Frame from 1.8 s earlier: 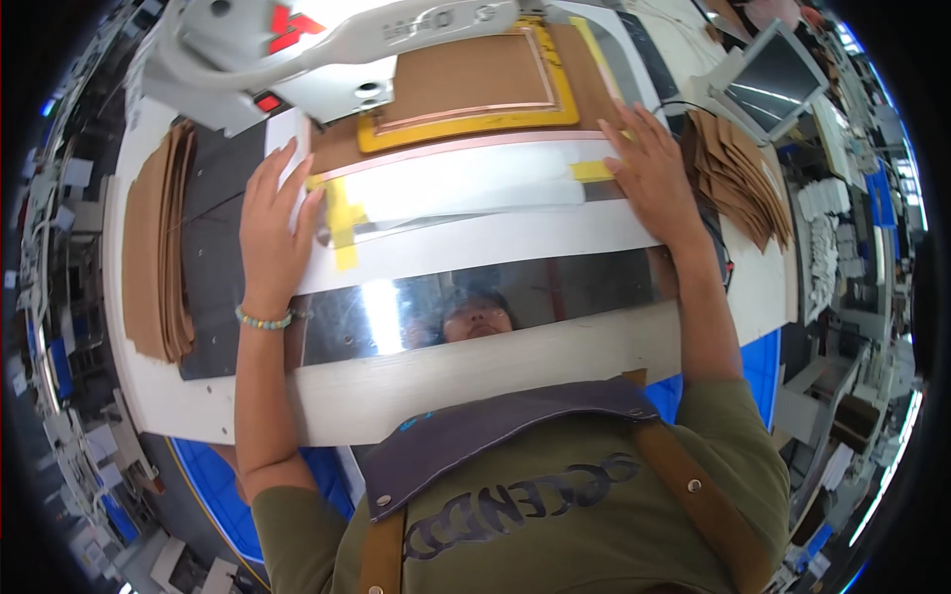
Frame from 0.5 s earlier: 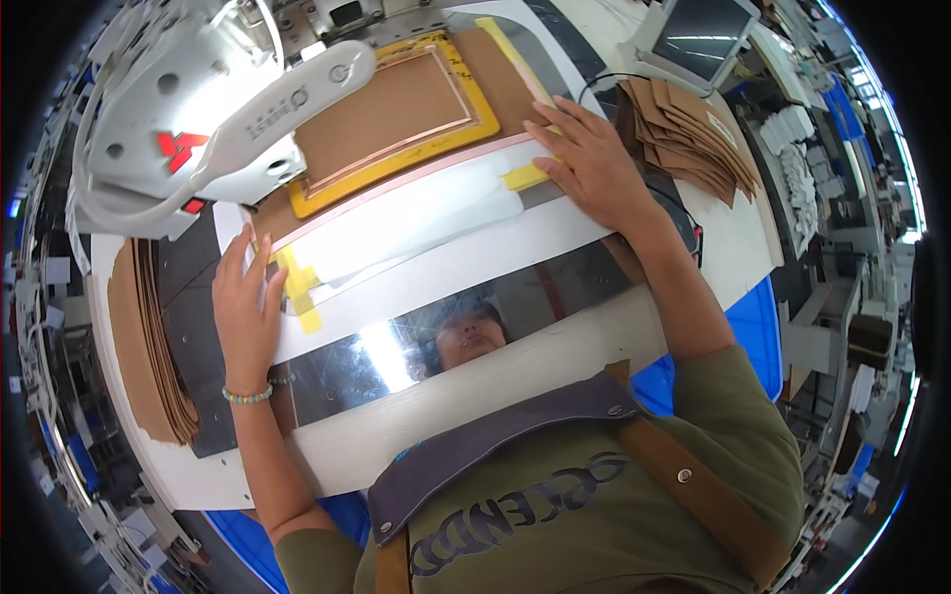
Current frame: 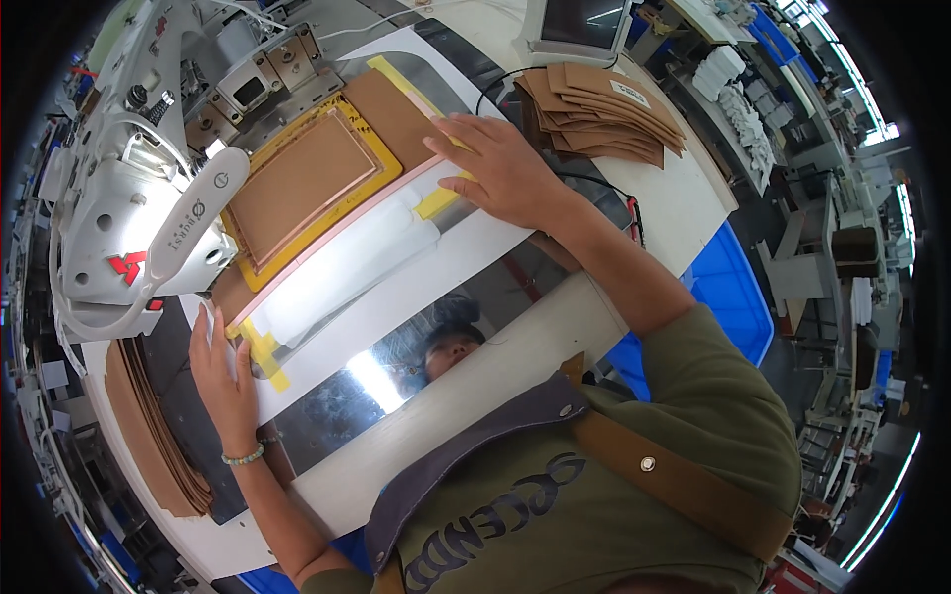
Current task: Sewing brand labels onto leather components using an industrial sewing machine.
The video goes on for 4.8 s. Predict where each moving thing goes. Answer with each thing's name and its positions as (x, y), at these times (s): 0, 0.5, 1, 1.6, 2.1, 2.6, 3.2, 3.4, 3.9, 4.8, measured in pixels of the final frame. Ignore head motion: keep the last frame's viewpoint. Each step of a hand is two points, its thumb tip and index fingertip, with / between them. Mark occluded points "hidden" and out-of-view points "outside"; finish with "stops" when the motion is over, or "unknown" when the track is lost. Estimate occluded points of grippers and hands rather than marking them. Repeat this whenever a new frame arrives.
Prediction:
small brown pocket piece with white label: (618, 97) (618, 97) (618, 97) (613, 88) (563, 27) (365, 116) (279, 205) (279, 211) stops
large brown fabric panel: (305, 181) (303, 180) (307, 182) (308, 179) (305, 181) (299, 195) (395, 124) stops
right hand: (446, 184)/(432, 146) (443, 192)/(431, 147) (439, 190)/(432, 147) (617, 83)/(626, 91) (576, 22)/(576, 31) (373, 94)/(369, 89) (287, 187)/(283, 189) (284, 193)/(279, 195) (286, 194)/(280, 197) (278, 203)/(274, 202)

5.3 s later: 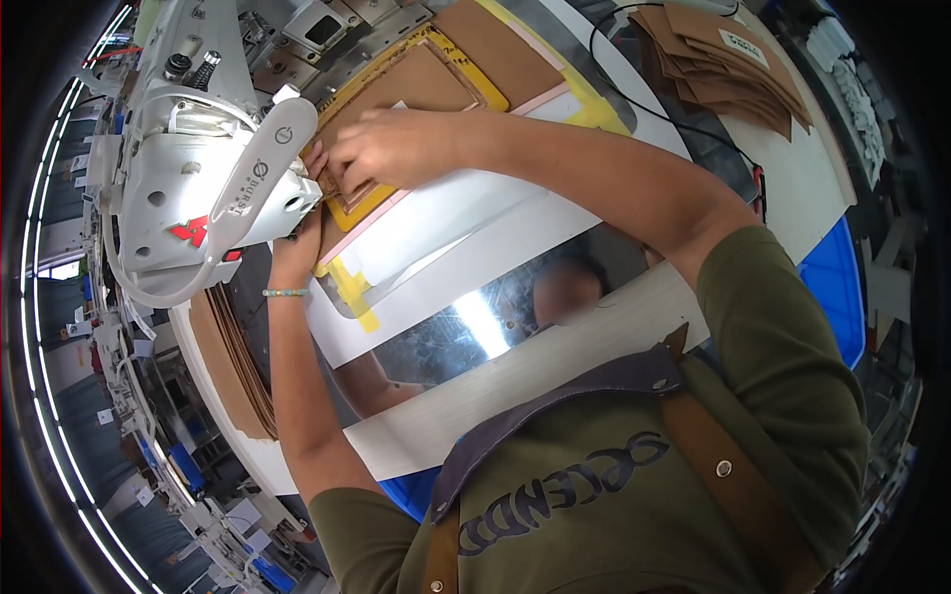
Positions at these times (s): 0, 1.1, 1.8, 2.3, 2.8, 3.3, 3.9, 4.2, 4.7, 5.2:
small brown pocket piece with white label: (406, 97) (405, 94) (413, 82) (421, 86) (413, 203) (436, 191) (438, 186) (434, 186) (421, 197) (406, 206)
left hand: (318, 193)/(322, 164) (321, 201)/(310, 179) (325, 198)/(315, 179) (319, 197)/(311, 179) (303, 257)/(304, 237) (360, 267)/(365, 239) (399, 247)/(395, 203) (402, 241)/(393, 199) stops
right hand: (365, 176)/(352, 186) (377, 175)/(359, 191) (375, 173)/(360, 189) (376, 155)/(356, 162) (388, 183)/(366, 192) (465, 151)/(445, 144) (516, 130)/(472, 116) (513, 123)/(474, 113) (491, 132)/(459, 121) (450, 162)/(419, 153)

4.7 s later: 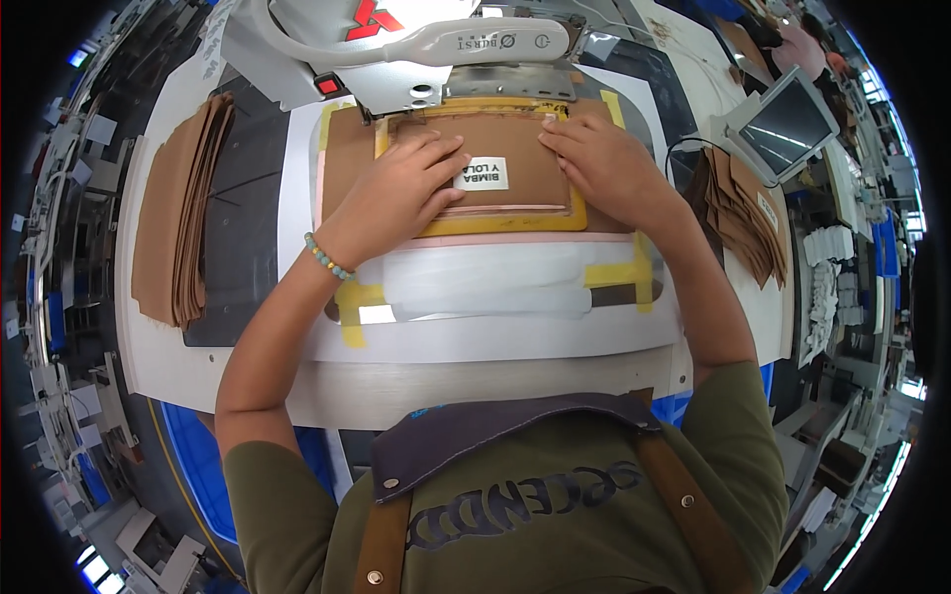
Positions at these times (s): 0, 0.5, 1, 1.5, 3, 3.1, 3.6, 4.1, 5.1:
small brown pocket piece with white label: (483, 171) (465, 170) (445, 173) (316, 176) (322, 152) (318, 143) (319, 134) (384, 122) (404, 120)
left hand: (455, 194)/(466, 158) (448, 193)/(460, 158) (438, 187)/(449, 152) (418, 178)/(426, 145) (393, 218)/(419, 188) (393, 212)/(419, 182) (397, 180)/(418, 145) (366, 146)/(374, 126) (290, 142)/(289, 117)
right hand: (568, 160)/(549, 137) (523, 161)/(505, 137) (506, 169)/(491, 140) (575, 176)/(561, 143) (516, 162)/(485, 141) (541, 153)/(517, 131) (553, 149)/(538, 131) (555, 146)/(535, 127) (499, 226)/(474, 206)

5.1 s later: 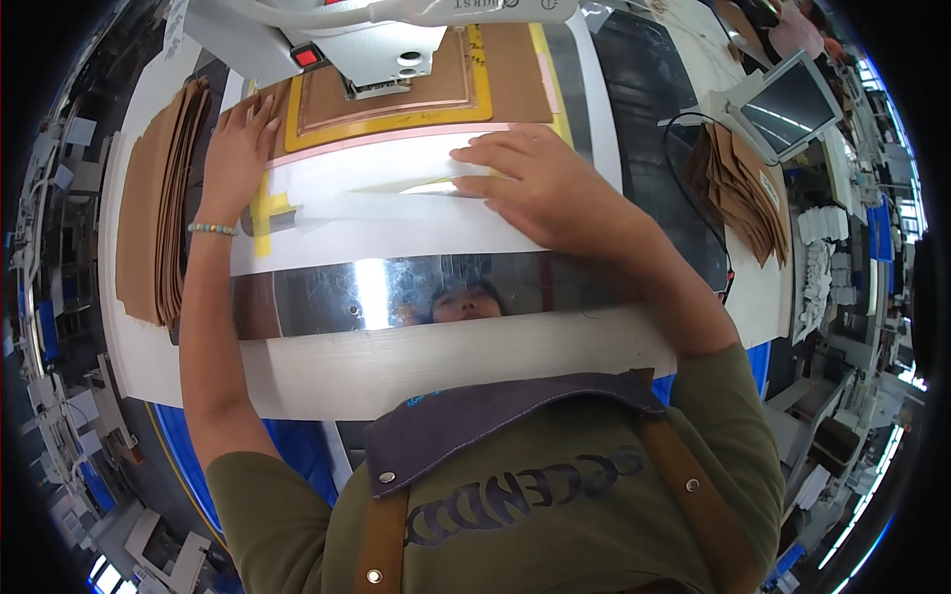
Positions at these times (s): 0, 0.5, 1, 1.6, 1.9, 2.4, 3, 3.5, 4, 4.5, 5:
small brown pocket piece with white label: (394, 92) (394, 92) (488, 62) (178, 369) (251, 458) hidden hidden hidden hidden hidden hidden
large brown fabric panel: (431, 82) (461, 90) (427, 88) (170, 358) (240, 455) hidden hidden hidden hidden hidden hidden
thin white backing strip: (394, 175) (394, 175) (394, 175) (394, 175) (394, 175) (394, 175) (394, 175) (470, 158) (471, 155) (486, 86) (522, 69)
left hand: (272, 122)/(270, 97) (359, 99)/(342, 104) (287, 107)/(290, 87) (169, 463)/(146, 445) (264, 509)/(253, 502) (201, 342)/(188, 317) (430, 185)/(427, 136) (401, 173)/(399, 147) (413, 177)/(411, 143) (417, 186)/(426, 134) (497, 182)/(522, 139)
right hand: (498, 202)/(471, 181) (494, 210)/(475, 175) (485, 188)/(460, 157) (501, 150)/(489, 139) (495, 148)/(484, 138) (487, 165)/(472, 136) (552, 179)/(553, 103) (498, 163)/(503, 138) (489, 156)/(497, 145) (517, 87)/(496, 75) (600, 76)/(580, 65)

